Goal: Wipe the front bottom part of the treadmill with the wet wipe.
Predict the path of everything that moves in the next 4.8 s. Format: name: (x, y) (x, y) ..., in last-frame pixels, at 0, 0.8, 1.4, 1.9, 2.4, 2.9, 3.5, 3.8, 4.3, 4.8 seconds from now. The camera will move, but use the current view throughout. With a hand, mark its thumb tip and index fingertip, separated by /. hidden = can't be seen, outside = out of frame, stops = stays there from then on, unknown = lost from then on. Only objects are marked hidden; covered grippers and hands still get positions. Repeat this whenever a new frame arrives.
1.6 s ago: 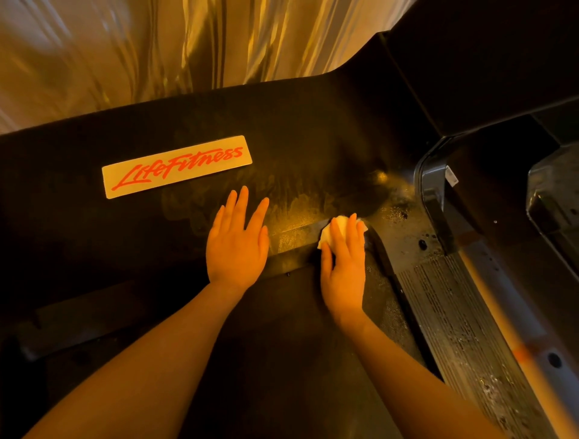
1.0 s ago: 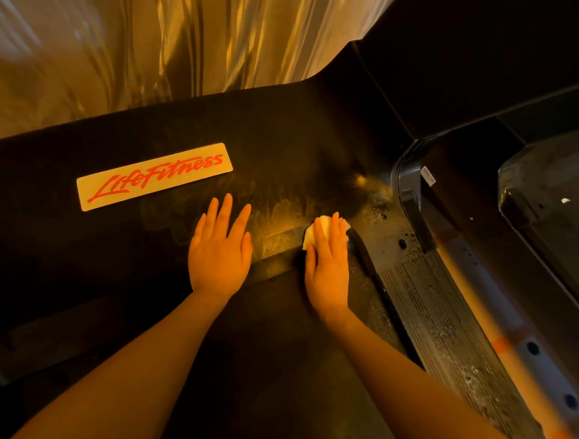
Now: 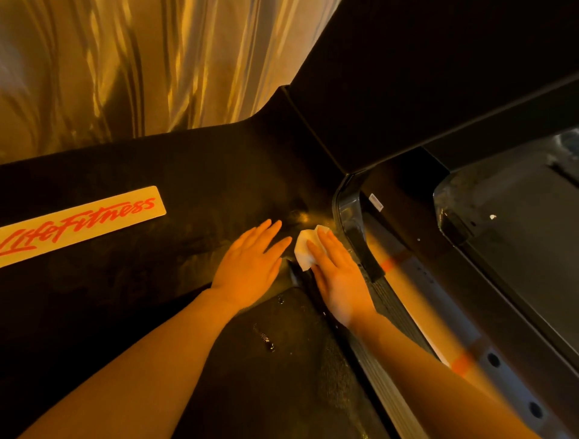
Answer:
white wet wipe: (313, 246) (339, 249) (347, 254) (355, 260) (341, 278) (357, 281) (348, 230) (352, 237) (376, 290) (388, 305)
left hand: (277, 262)/(284, 238) (279, 260)/(285, 235) (276, 261)/(282, 236) (277, 259)/(283, 234) (278, 259)/(284, 235) (277, 259)/(283, 236) (276, 261)/(281, 237) (276, 261)/(281, 237) (277, 258)/(284, 234) (322, 283)/(343, 262)
right hand: (308, 263)/(308, 239) (319, 256)/(324, 233) (332, 261)/(333, 236) (340, 266)/(342, 240) (328, 292)/(328, 262) (340, 285)/(343, 259) (339, 236)/(351, 214) (342, 240)/(344, 230) (361, 289)/(363, 285) (384, 310)/(389, 272)

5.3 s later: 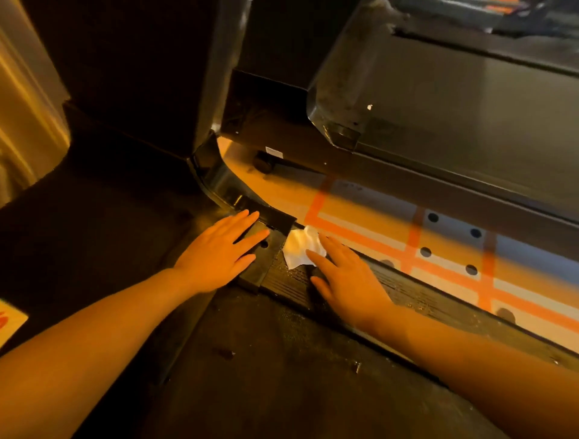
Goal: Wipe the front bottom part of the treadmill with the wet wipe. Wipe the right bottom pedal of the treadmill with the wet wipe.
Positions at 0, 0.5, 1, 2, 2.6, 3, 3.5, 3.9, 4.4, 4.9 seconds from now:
white wet wipe: (304, 247) (304, 247) (304, 245) (309, 259) (306, 268) (318, 259) (325, 264) (325, 277) (335, 270) (330, 295)
left hand: (255, 253)/(262, 230) (253, 253)/(261, 229) (252, 254)/(263, 227) (251, 253)/(263, 227) (251, 253)/(263, 226) (252, 253)/(263, 227) (252, 253)/(263, 227) (252, 253)/(262, 227) (270, 236)/(275, 213) (271, 239)/(273, 215)
right hand: (308, 274)/(304, 243) (296, 270)/(296, 243) (281, 264)/(289, 236) (272, 280)/(297, 246) (267, 294)/(293, 254) (281, 279)/(305, 243) (286, 284)/(313, 249) (285, 300)/(313, 262) (298, 293)/(322, 254) (289, 321)/(317, 281)

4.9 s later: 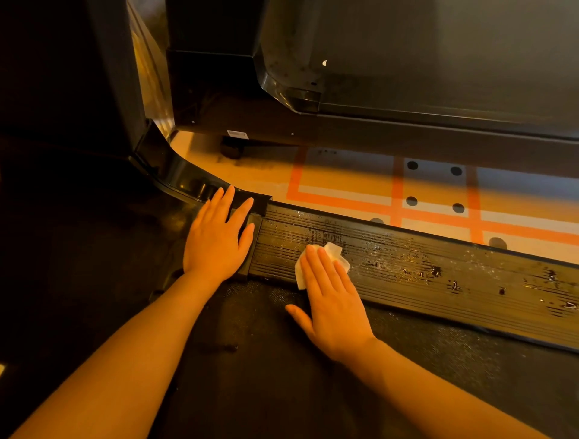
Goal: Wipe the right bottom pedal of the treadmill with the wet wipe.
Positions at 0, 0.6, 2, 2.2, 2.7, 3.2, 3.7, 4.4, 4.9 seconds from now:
white wet wipe: (321, 265) (331, 259) (358, 236) (359, 246) (364, 263) (367, 266) (320, 258) (271, 259) (317, 269)
left hand: (248, 224)/(245, 198) (248, 223)/(245, 198) (248, 223)/(244, 198) (248, 223)/(245, 197) (248, 223)/(245, 198) (248, 222)/(246, 197) (247, 225)/(246, 196) (238, 232)/(238, 203) (238, 234)/(237, 204)
right hand: (286, 302)/(305, 255) (293, 293)/(316, 247) (319, 262)/(343, 219) (318, 271)/(346, 229) (325, 288)/(351, 247) (338, 285)/(351, 248) (308, 276)/(305, 242) (263, 283)/(263, 251) (304, 293)/(307, 259)

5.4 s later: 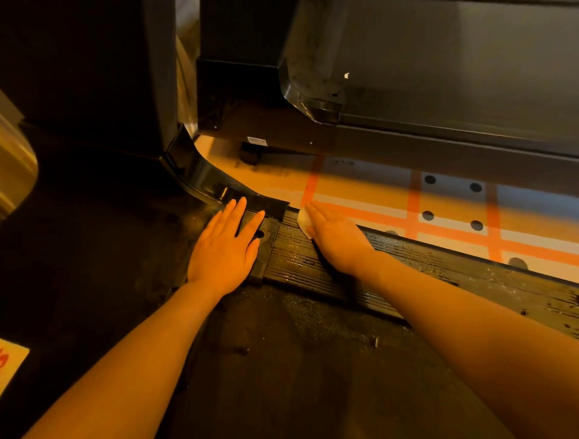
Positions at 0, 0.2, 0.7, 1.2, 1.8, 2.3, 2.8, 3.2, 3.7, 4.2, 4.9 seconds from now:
white wet wipe: (311, 223) (307, 222) (357, 236) (405, 262) (398, 292) (396, 275) (408, 276) (419, 283) (429, 262) (429, 298) (438, 303)
left hand: (254, 238)/(255, 211) (254, 236)/(255, 212) (265, 235)/(263, 209) (350, 244)/(352, 217) (347, 244)/(349, 218) (347, 244)/(349, 217) (353, 253)/(350, 226) (354, 255)/(352, 228) (355, 258)/(355, 230) (354, 259)/(355, 232) (360, 271)/(371, 247)
right hand: (307, 223)/(307, 196) (304, 223)/(300, 197) (351, 239)/(349, 213) (388, 282)/(392, 250) (376, 305)/(388, 277) (375, 285)/(385, 255) (388, 284)/(400, 253) (396, 293)/(409, 264) (410, 264)/(423, 237) (406, 305)/(420, 276) (414, 312)/(431, 282)

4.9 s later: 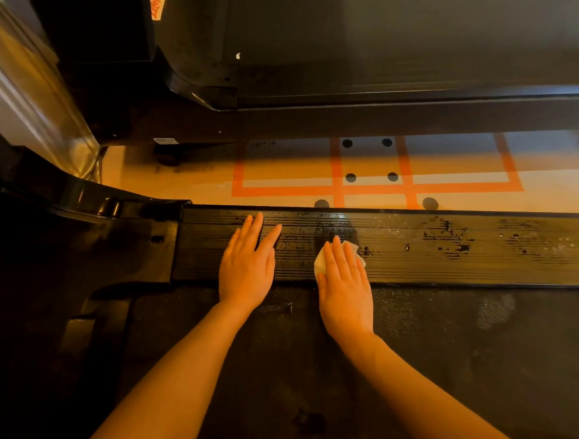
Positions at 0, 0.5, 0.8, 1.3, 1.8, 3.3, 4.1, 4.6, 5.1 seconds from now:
white wet wipe: (338, 259) (347, 230) (349, 255) (351, 230) (360, 238) (369, 243) (382, 233) (383, 267) (387, 228)
left hand: (268, 249)/(273, 224) (292, 245)/(299, 222) (293, 246)/(299, 222) (292, 247)/(298, 223) (304, 249)/(299, 223) (321, 240)/(317, 212) (319, 241)/(315, 215) stops
right hand: (320, 273)/(330, 242) (328, 239)/(337, 211) (331, 266)/(342, 238) (332, 238)/(342, 209) (341, 245)/(352, 217) (351, 252)/(361, 223) (363, 240)/(373, 213) (362, 276)/(375, 248) (368, 231)/(381, 206)

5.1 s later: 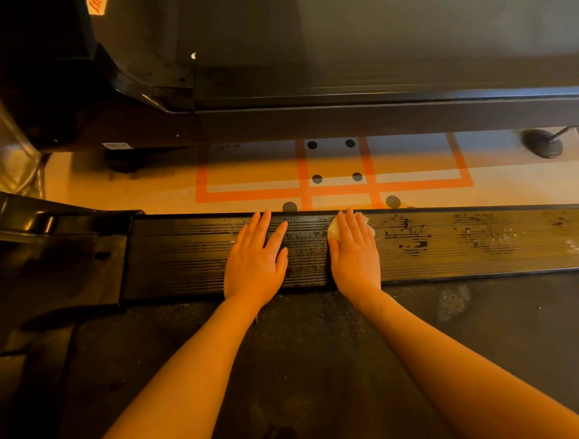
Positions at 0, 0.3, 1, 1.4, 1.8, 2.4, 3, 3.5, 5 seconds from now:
white wet wipe: (350, 229) (353, 257) (359, 234) (360, 255) (362, 230) (368, 234) (376, 263) (352, 224) (391, 261)
left hand: (282, 247)/(278, 220) (284, 247)/(279, 221) (282, 247)/(279, 221) (284, 247)/(280, 221) (283, 246)/(279, 219) (282, 247)/(279, 221) (304, 242)/(299, 218) (299, 242)/(292, 215) (345, 229)/(337, 206)
right hand: (332, 233)/(343, 208) (334, 264)/(346, 237) (340, 239)/(352, 214) (341, 261)/(351, 236) (344, 233)/(356, 208) (350, 238)/(360, 213) (357, 272)/(367, 245) (342, 224)/(340, 202) (375, 278)/(379, 248)

